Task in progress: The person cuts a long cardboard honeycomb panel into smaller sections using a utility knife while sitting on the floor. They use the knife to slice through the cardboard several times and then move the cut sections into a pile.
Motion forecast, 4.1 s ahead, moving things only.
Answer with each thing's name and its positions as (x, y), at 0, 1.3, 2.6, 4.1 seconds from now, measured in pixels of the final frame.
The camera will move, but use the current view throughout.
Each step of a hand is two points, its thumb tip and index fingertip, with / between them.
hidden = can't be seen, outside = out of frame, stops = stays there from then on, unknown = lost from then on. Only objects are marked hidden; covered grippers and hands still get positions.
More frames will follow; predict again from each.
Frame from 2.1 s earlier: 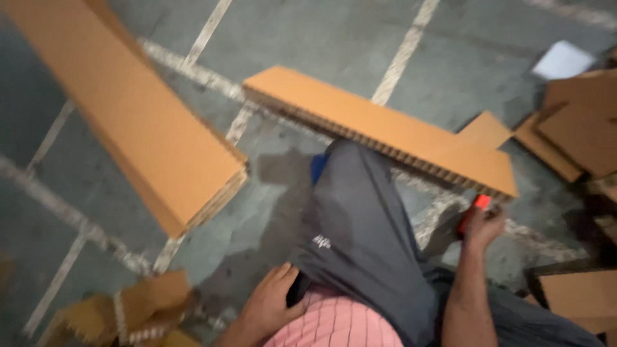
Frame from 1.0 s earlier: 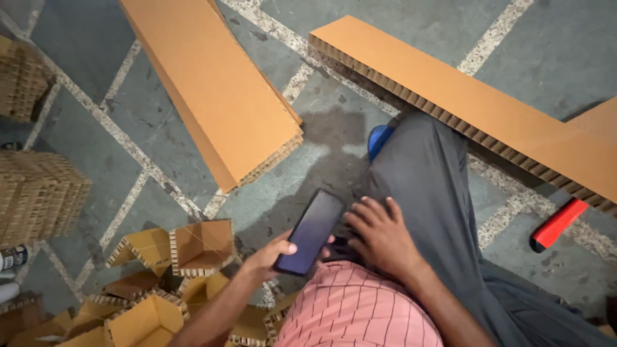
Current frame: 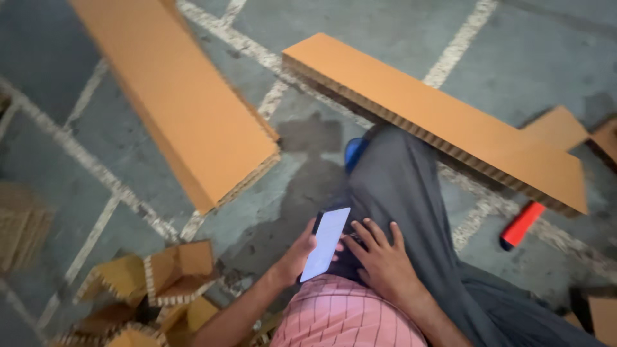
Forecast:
red utility knife: (522, 225) (571, 158) (615, 185) (597, 184)
black smartphone: (325, 243) (430, 272) stops
long honeycomb cardboard panel: (434, 118) (402, 78) (435, 104) (444, 109)
left hand: (313, 236)/(332, 221) (468, 103)/(481, 81) (542, 147)/(542, 128) (540, 153)/(548, 134)
right hand: (362, 271)/(346, 235) (526, 172)/(540, 170) (542, 217)/(583, 194) (534, 212)/(582, 193)

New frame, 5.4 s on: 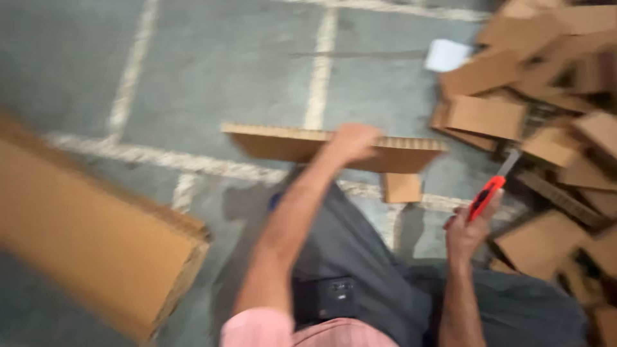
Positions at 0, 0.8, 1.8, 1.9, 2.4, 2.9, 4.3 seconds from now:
red utility knife: (487, 196) hidden (431, 176) (432, 171) (408, 194) (459, 195) (420, 198)
long honeycomb cardboard panel: (328, 149) (317, 142) (352, 147) (355, 148) (354, 150) (357, 150) (346, 156)
left hand: (374, 156)/(378, 138) (373, 138)/(373, 125) (406, 154)/(403, 137) (406, 155)/(404, 138) (408, 156)/(407, 140) (391, 154)/(392, 137) (396, 157)/(399, 137)
right hand: (469, 212)/(509, 195) (386, 188)/(392, 156) (420, 199)/(435, 174) (421, 196)/(436, 170) (407, 218)/(412, 190) (445, 209)/(472, 188) (424, 213)/(434, 190)

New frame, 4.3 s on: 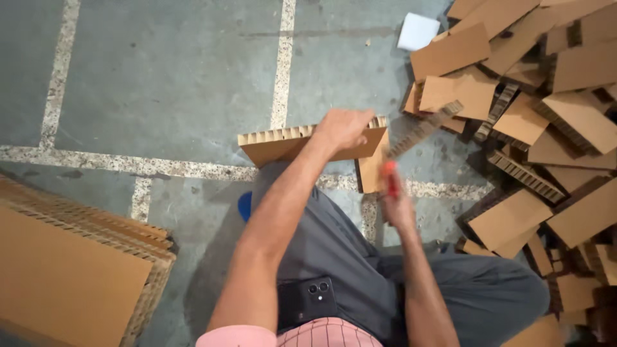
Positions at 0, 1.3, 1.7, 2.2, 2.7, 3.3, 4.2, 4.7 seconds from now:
red utility knife: (389, 178) (397, 139) (375, 171) (476, 174) (395, 145) (397, 139) (465, 171) hidden
long honeycomb cardboard panel: (308, 143) (369, 127) (337, 131) (329, 127) (382, 125) (395, 125) (425, 155) hidden
left hand: (361, 139)/(363, 117) (376, 128)/(377, 113) (371, 129)/(370, 114) (319, 135)/(315, 116) (367, 130)/(364, 114) (375, 125)/(378, 110) (390, 175)/(384, 154) unknown
right hand: (394, 193)/(403, 168) (389, 170)/(405, 140) (375, 198)/(379, 168) (453, 185)/(492, 169) (387, 176)/(402, 148) (388, 170)/(403, 141) (434, 171)/(433, 156) unknown

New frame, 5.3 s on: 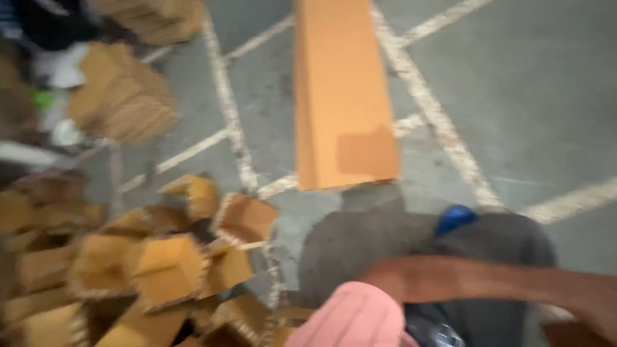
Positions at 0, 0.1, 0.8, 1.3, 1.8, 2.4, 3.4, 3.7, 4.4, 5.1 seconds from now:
right hand: (568, 295)/(599, 294) (607, 346)/outside outside outside outside outside outside outside outside outside

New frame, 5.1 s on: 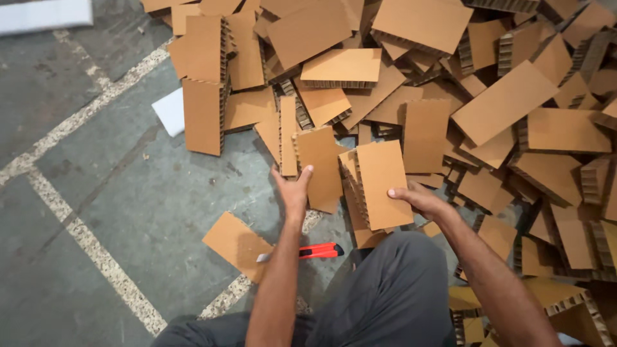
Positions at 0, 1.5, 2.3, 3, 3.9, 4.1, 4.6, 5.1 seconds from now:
rectangular cardboard piece: (319, 169) (337, 186) hidden hidden hidden hidden hidden hidden
rectangular cardboard piece: (384, 183) (427, 157) hidden hidden hidden hidden hidden hidden
bundle of honeycomb cardboard pieces: hidden hidden (351, 145) (386, 162) (352, 162) (348, 166) (365, 155) hidden
stack of cardboard pieces: hidden hidden hidden hidden (237, 118) (233, 119) (236, 169) (513, 97)
left hand: (308, 169)/(279, 160) (336, 205)/(313, 193) (267, 161)/(253, 144) (343, 172)/(311, 149) (253, 123)/(241, 135) (247, 123)/(243, 123) (257, 178)/(256, 171) (480, 142)/(415, 113)
right hand: (391, 193)/(382, 184) (424, 155)/(438, 145) (352, 160)/(361, 131) (380, 177)/(393, 159) (368, 197)/(375, 147) (362, 199)/(362, 149) (377, 192)/(386, 132) (494, 125)/(522, 89)

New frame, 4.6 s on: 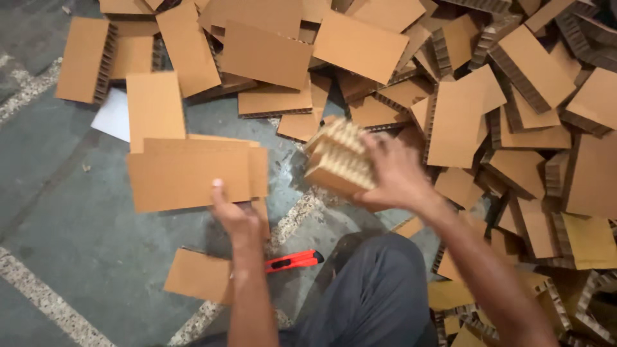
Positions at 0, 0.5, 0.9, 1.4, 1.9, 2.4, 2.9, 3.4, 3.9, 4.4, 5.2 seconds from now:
stack of cardboard pieces: (193, 175) (508, 102) hidden hidden hidden hidden hidden hidden hidden hidden hidden
narrow cardboard strip: (261, 218) (261, 218) (261, 218) (261, 218) (261, 218) (261, 218) (261, 218) (261, 218) (261, 218) (187, 252) (216, 205)
rectangular cardboard piece: (275, 100) (275, 100) (275, 100) (238, 109) (290, 119) (229, 132) (221, 150) (221, 150) (221, 150) hidden hidden
thick rectangular cardboard piece: (360, 45) (360, 45) (360, 45) (360, 45) (360, 45) (360, 45) (319, 95) (226, 155) (208, 177) (204, 180) outside
left hand: (220, 186)/(218, 175) (470, 152)/(398, 111) (271, 253)/(238, 225) (168, 318)/(121, 316) (184, 301)/(143, 288) (182, 302)/(141, 290) (181, 296)/(143, 283) (173, 276)/(126, 267) (178, 281)/(137, 271) (193, 214)/(166, 201) (220, 206)/(221, 184)
right hand: (356, 200)/(365, 133) (481, 126)/(511, 86) (364, 149)/(365, 130) (261, 116)/(278, 78) (314, 129)/(319, 130) (248, 144)/(266, 128) (345, 114)/(356, 84) (241, 161)/(261, 152) (221, 184)/(241, 158) (227, 183)/(240, 162) (529, 63)/(533, 56)

